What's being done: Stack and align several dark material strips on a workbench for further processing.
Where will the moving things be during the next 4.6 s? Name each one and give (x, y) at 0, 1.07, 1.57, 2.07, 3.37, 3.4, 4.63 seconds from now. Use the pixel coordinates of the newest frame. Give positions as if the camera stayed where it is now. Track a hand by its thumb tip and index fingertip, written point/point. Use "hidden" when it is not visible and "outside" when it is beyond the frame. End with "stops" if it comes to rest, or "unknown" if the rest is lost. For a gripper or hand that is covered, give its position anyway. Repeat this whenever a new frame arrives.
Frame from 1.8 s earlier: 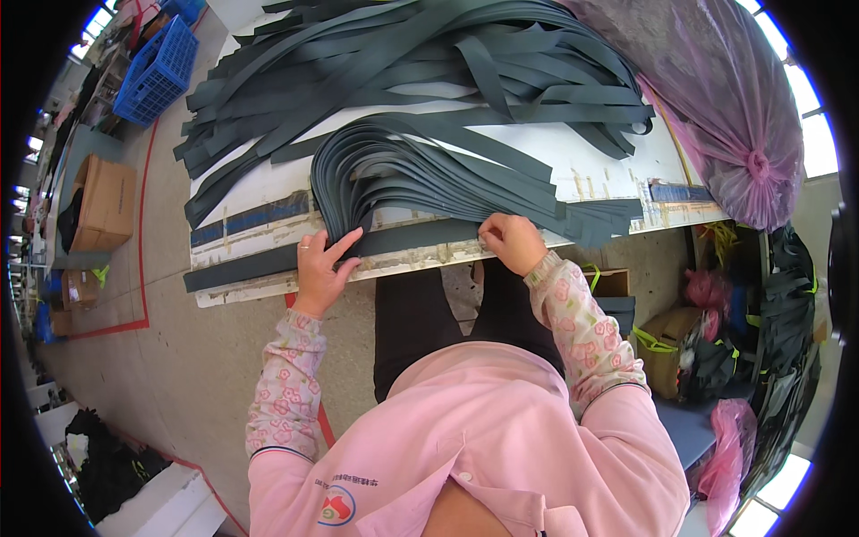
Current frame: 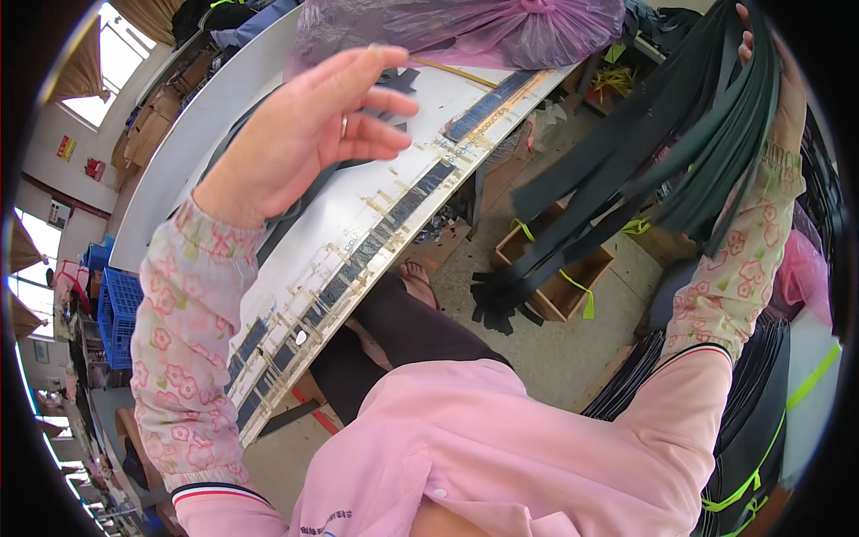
bundle of dark gray strips: (718, 101) (550, 254) (527, 274) stops
stack of long dark gray strips: hidden hidden hidden (228, 192) (224, 190) (225, 191) (52, 197)
left hand: (368, 56)/(407, 72) (284, 313)/(301, 309) (223, 274)/(220, 269) (244, 219)/(220, 202) (233, 217)/(213, 192) (234, 216)/(213, 192) (128, 244)/(113, 239)

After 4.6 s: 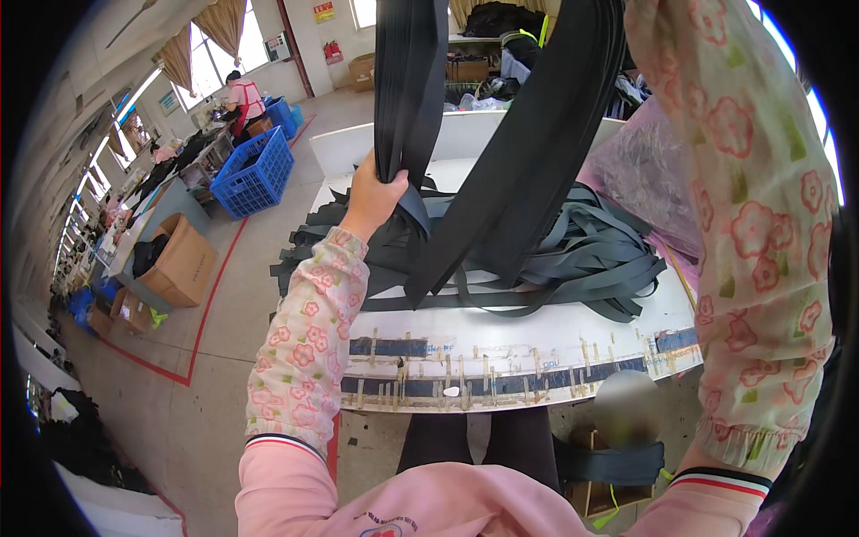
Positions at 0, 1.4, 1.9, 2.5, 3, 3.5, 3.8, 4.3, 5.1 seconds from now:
stack of long dark gray strips: (413, 54) (275, 98) (224, 142) (376, 172) (431, 482) (366, 440) (349, 442) (282, 416) (301, 405)
left hand: (400, 178)/(389, 155) (342, 277)/(343, 275) (237, 243)/(269, 160) (333, 387)/(335, 353) (373, 465)/(376, 453) (367, 494)/(400, 485) (289, 442)/(318, 405) (231, 434)/(249, 382) (296, 434)/(281, 402)

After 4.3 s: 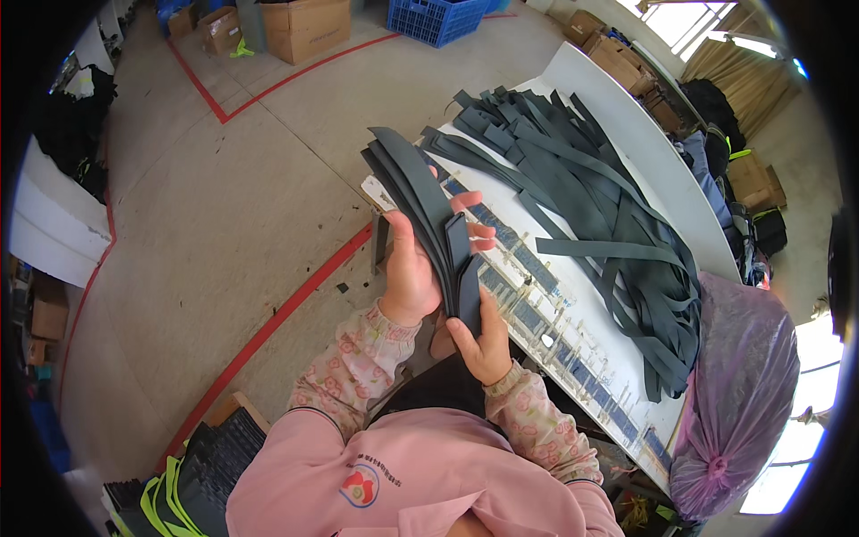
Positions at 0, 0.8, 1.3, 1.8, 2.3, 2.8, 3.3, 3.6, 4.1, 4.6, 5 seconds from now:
stack of long dark gray strips: (443, 242) (478, 251) (473, 252) (479, 257) (483, 262) (472, 261) (482, 267) (470, 269) (496, 252) (512, 271) (505, 265)
left hand: (379, 211)/(449, 176) (463, 280)/(463, 229) (455, 264)/(458, 235) (452, 266)/(493, 219) (471, 250)/(507, 228) (436, 225)/(484, 204) (462, 231)/(492, 217) (438, 234)/(475, 216) (492, 269)/(515, 245) (525, 280)/(533, 239) (532, 291)/(546, 260)
right hand: (447, 322)/(477, 281) (455, 336)/(468, 292) (450, 339)/(474, 295) (455, 351)/(483, 311) (458, 347)/(497, 299) (458, 358)/(494, 294) (463, 333)/(507, 273) (470, 299)/(503, 278) (519, 259)/(540, 227) (463, 337)/(524, 262) (480, 342)/(514, 291)

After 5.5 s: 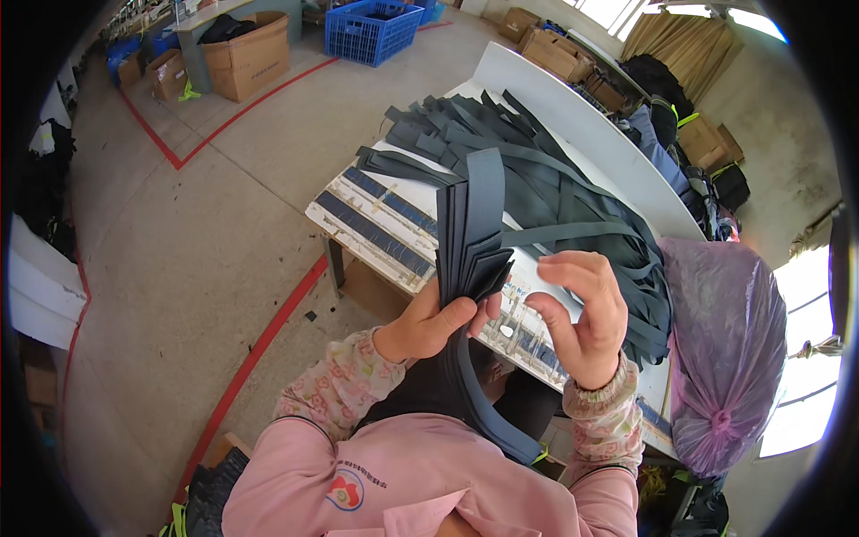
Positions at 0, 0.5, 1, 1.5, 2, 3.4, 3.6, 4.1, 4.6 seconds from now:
stack of long dark gray strips: (466, 282) (459, 281) (468, 289) (473, 295) (484, 300) (481, 317) (485, 323) (471, 354) (478, 376)
left hand: (474, 306)/(499, 290) (465, 311)/(494, 294) (479, 330)/(509, 310) (477, 319)/(509, 309) (489, 339)/(527, 304) (463, 319)/(515, 310) (472, 321)/(520, 313) (462, 322)/(506, 328) (488, 378)/(516, 343)
right hand: (531, 300)/(545, 269) (502, 308)/(491, 271) (510, 298)/(514, 267) (511, 301)/(514, 273) (540, 280)/(513, 213) (531, 293)/(522, 252) (527, 305)/(498, 244) (505, 334)/(473, 269) (517, 341)/(487, 297)

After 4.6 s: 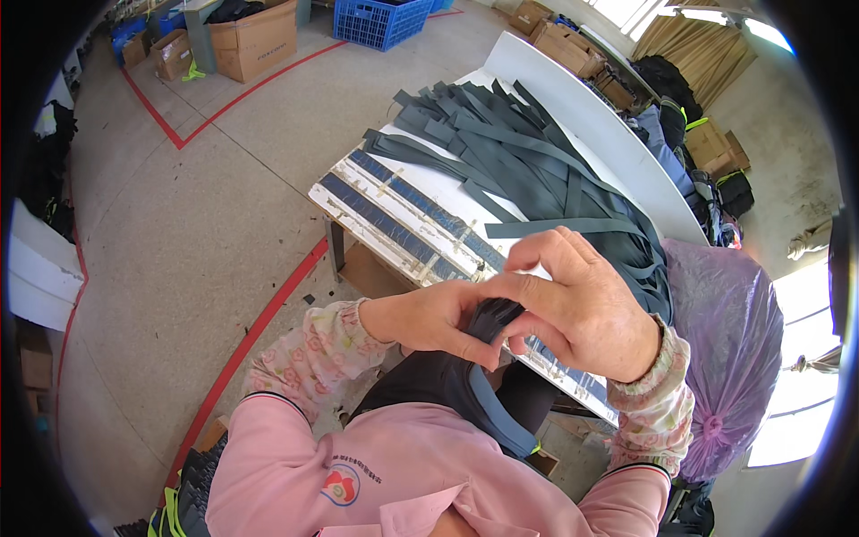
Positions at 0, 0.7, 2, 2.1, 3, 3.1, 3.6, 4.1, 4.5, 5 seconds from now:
stack of long dark gray strips: (483, 369) (482, 378) (484, 381) (487, 381) (486, 383) (486, 383) (490, 385) (490, 388) (497, 392) (499, 387)
left hand: (493, 371)/(521, 336) (494, 371)/(521, 334) (498, 372)/(522, 338) (498, 374)/(522, 340) (496, 376)/(522, 338) (497, 376)/(523, 337) (494, 379)/(523, 344) (489, 387)/(518, 353) (487, 391)/(515, 356) (513, 340)/(515, 307)
right hand: (524, 335)/(497, 289) (523, 368)/(474, 288) (531, 355)/(498, 252) (529, 365)/(488, 270) (510, 353)/(478, 303) (514, 351)/(481, 301) (511, 360)/(471, 290) (505, 366)/(466, 297) (511, 367)/(488, 327) (496, 325)/(488, 299)

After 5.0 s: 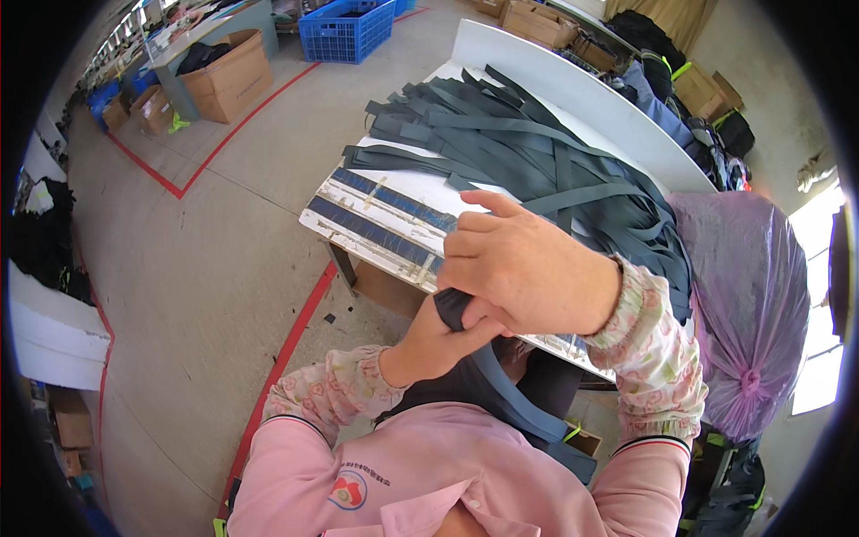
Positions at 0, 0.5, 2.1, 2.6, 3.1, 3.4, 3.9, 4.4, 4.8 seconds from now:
stack of long dark gray strips: (491, 379) (503, 356) (652, 224) (613, 300) (498, 298) (465, 279) (412, 255) (402, 246) (398, 243)
small white chalk piece: hidden (519, 304) (551, 293) hidden hidden hidden hidden hidden hidden
left hand: (502, 328)/(499, 293) (462, 250)/(460, 260) unknown
right hand: (475, 316)/(459, 291) (509, 315)/(514, 296) (579, 394)/(589, 379) (646, 411)/(656, 396) (645, 390)/(646, 375) (621, 317)/(623, 290) (370, 220)/(370, 204) (363, 215)/(368, 196) (362, 212)/(368, 195)

